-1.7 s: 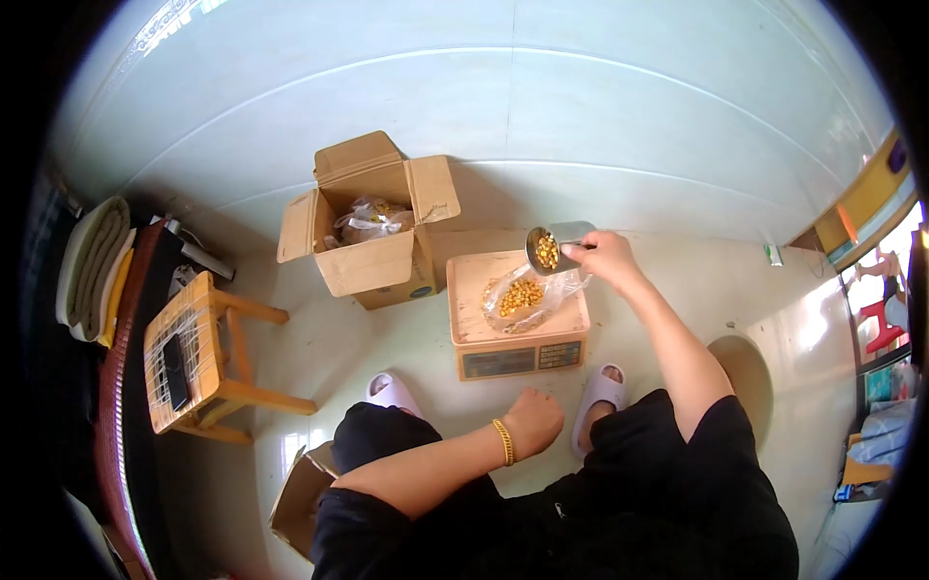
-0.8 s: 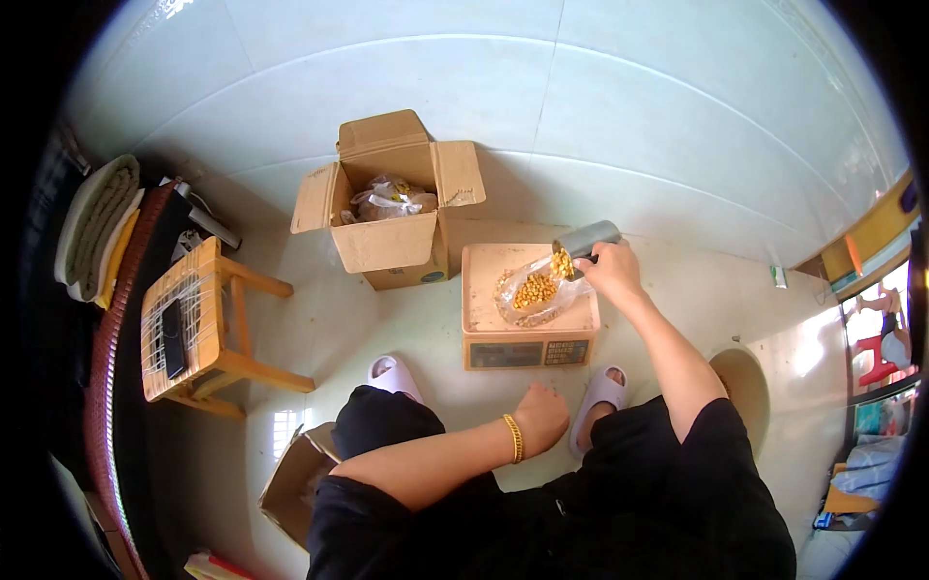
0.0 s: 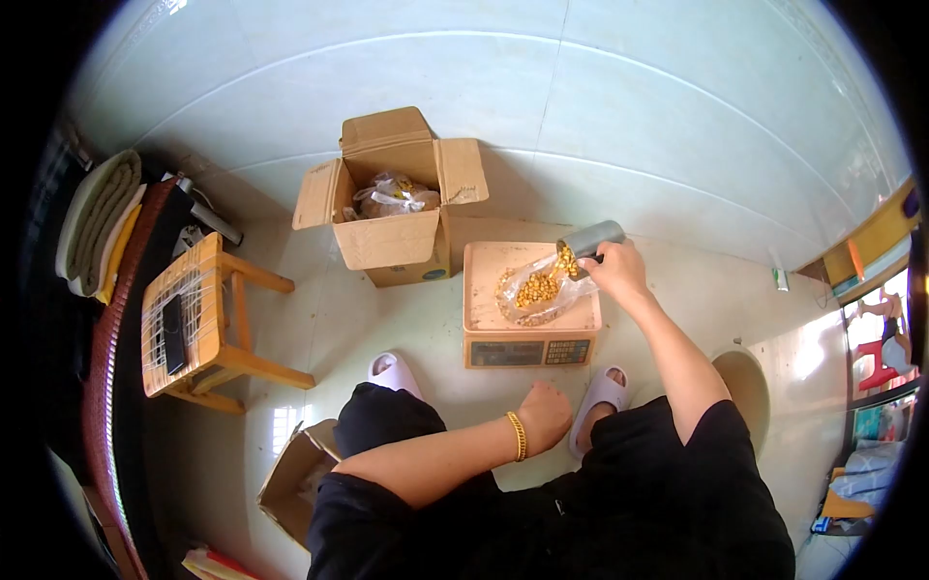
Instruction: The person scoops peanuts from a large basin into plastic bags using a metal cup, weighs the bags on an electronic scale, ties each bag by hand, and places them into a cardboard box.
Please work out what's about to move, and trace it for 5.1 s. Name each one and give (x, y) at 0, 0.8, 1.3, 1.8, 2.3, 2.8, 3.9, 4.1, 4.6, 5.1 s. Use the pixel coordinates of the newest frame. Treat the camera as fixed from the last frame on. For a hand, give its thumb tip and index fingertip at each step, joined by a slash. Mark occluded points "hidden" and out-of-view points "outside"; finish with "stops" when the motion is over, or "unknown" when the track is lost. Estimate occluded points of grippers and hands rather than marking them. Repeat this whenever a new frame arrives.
metal cup: (591, 245) (596, 250) (590, 249) (595, 250) (677, 260) (704, 484) (700, 455) stops
clear plastic bag of peanuts: (541, 290) (541, 290) (541, 290) (541, 290) (541, 290) (541, 290) (562, 284) (544, 288) (539, 284) (536, 288)
left hand: (553, 420)/(551, 417) (552, 422)/(550, 417) (553, 421)/(550, 418) (553, 423)/(551, 415) (551, 407)/(548, 407) (543, 414)/(541, 411) (562, 271)/(559, 258) (515, 286)/(502, 272) (519, 267)/(518, 265) (539, 269)/(538, 261)
right hand: (584, 263)/(599, 261) (590, 263)/(606, 265) (585, 266)/(600, 265) (590, 259)/(606, 265) (711, 262)/(703, 272) (700, 458)/(701, 462) (570, 266)/(562, 271) (585, 292)/(588, 298) (598, 252)/(597, 257) (559, 273)/(560, 255)

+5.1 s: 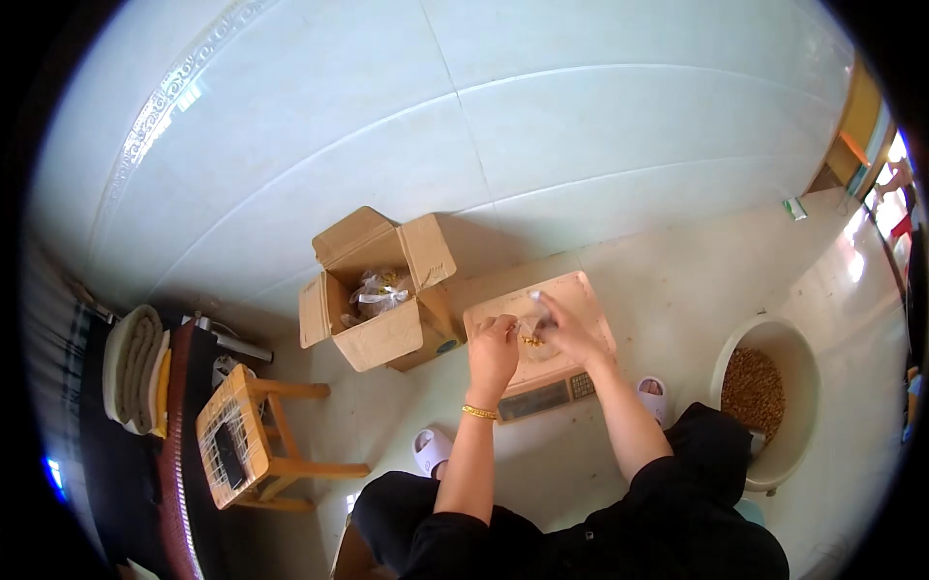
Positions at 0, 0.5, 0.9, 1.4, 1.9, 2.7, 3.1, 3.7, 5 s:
left hand: (514, 328)/(512, 320) (520, 350)/(524, 338) (529, 346)/(526, 326) (533, 348)/(532, 345) (505, 337)/(504, 338) (497, 341)/(501, 340) (528, 339)/(529, 322) (543, 347)/(540, 334) (536, 348)/(537, 345)
right hand: (537, 324)/(534, 304) (525, 342)/(530, 355) (542, 330)/(537, 340) (547, 338)/(545, 331) (564, 340)/(564, 335) (567, 319)/(559, 325) (541, 344)/(538, 340) (550, 325)/(547, 334) (546, 346)/(545, 347)

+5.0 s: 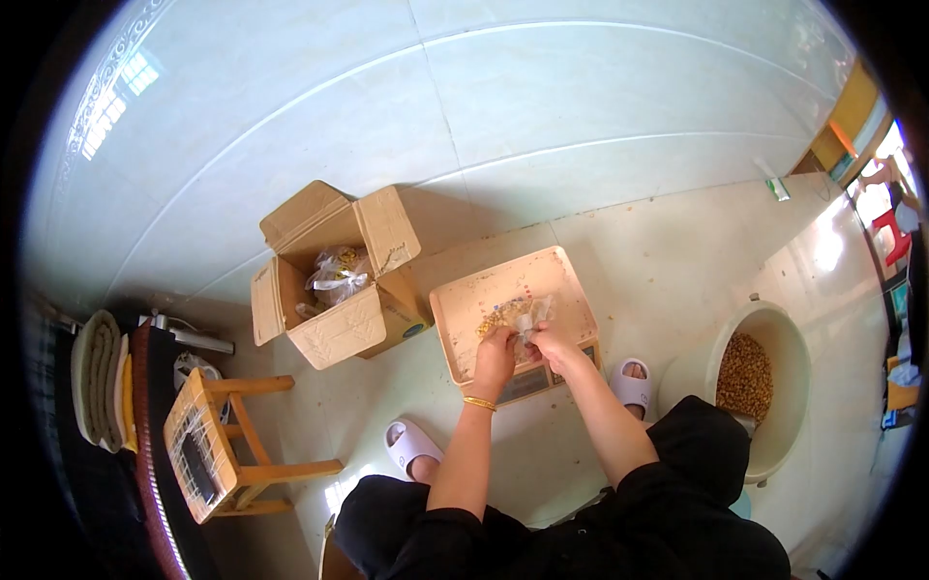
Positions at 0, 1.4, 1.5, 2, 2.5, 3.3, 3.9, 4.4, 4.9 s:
clear plastic bag of peanuts: (517, 319) (522, 321) (522, 322) (322, 242) (347, 269) stops
left hand: (513, 336)/(515, 332) (519, 338)/(521, 322) (510, 324)/(511, 314) (297, 212)/(292, 200) (324, 273)/(322, 261) outside (392, 540)/(395, 535) (382, 539)/(385, 535) (378, 556)/(382, 551)
right hand: (525, 333)/(523, 334) (547, 329)/(547, 319) (544, 330)/(543, 321) (534, 340)/(532, 337) (543, 346)/(541, 344) (477, 352)/(477, 337) (717, 447)/(722, 434) (717, 442)/(719, 439) (721, 452)/(724, 445)

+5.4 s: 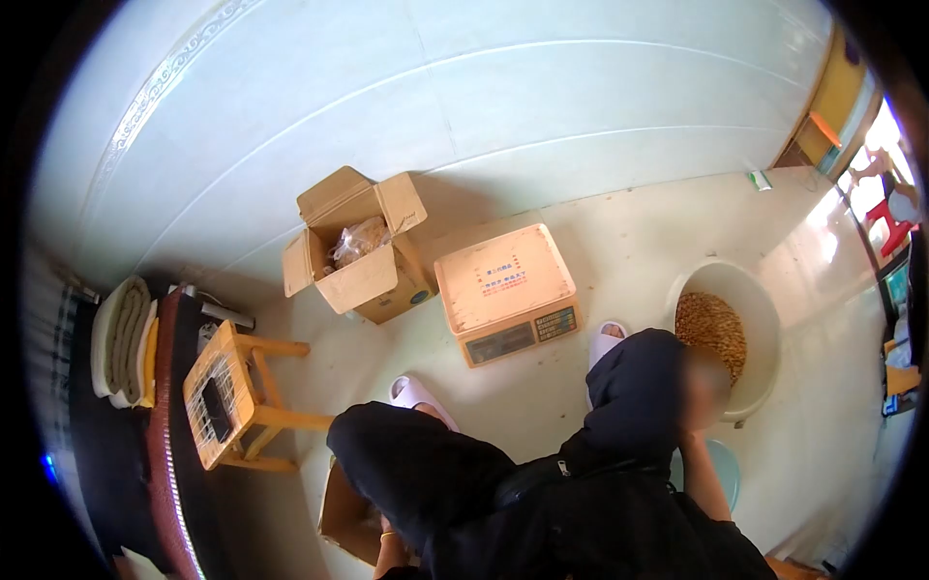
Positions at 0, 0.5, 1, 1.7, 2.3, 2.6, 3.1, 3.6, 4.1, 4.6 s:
empty clear plastic bag: hidden hidden (317, 511) (476, 306) (489, 297) (505, 286) (482, 288) (481, 265) (467, 270) (454, 332)
left hand: (383, 490)/(388, 488) (371, 506)/(373, 511) (273, 509)/(284, 504) (444, 266)/(464, 269) (475, 302)/(483, 297) (456, 308)/(460, 307) (502, 333)/(464, 287) (449, 308)/(453, 290) (415, 282)/(420, 268) (426, 283)/(433, 262)
right hand: (682, 384)/(688, 368) (683, 386)/(688, 364) (684, 384)/(689, 368) (495, 316)/(481, 260) (501, 291)/(506, 288) (540, 233)/(540, 243) (504, 274)/(501, 274) (515, 272)/(501, 232) (511, 272)/(515, 234) (487, 356)/(480, 346)

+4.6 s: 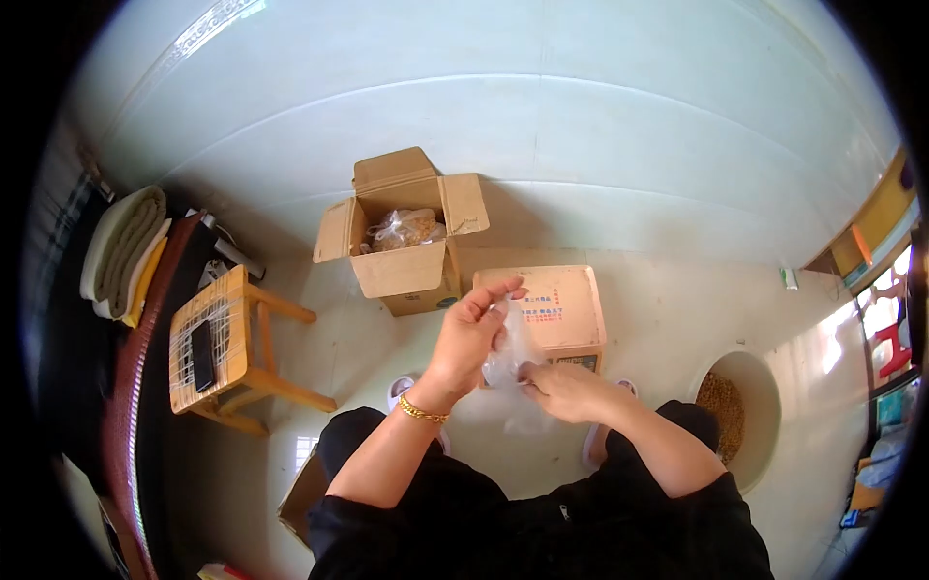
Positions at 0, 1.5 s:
empty clear plastic bag: (512, 361) (568, 317)
left hand: (507, 304)/(518, 284) (519, 322)/(517, 289)
right hand: (533, 392)/(527, 379) (615, 313)/(590, 290)

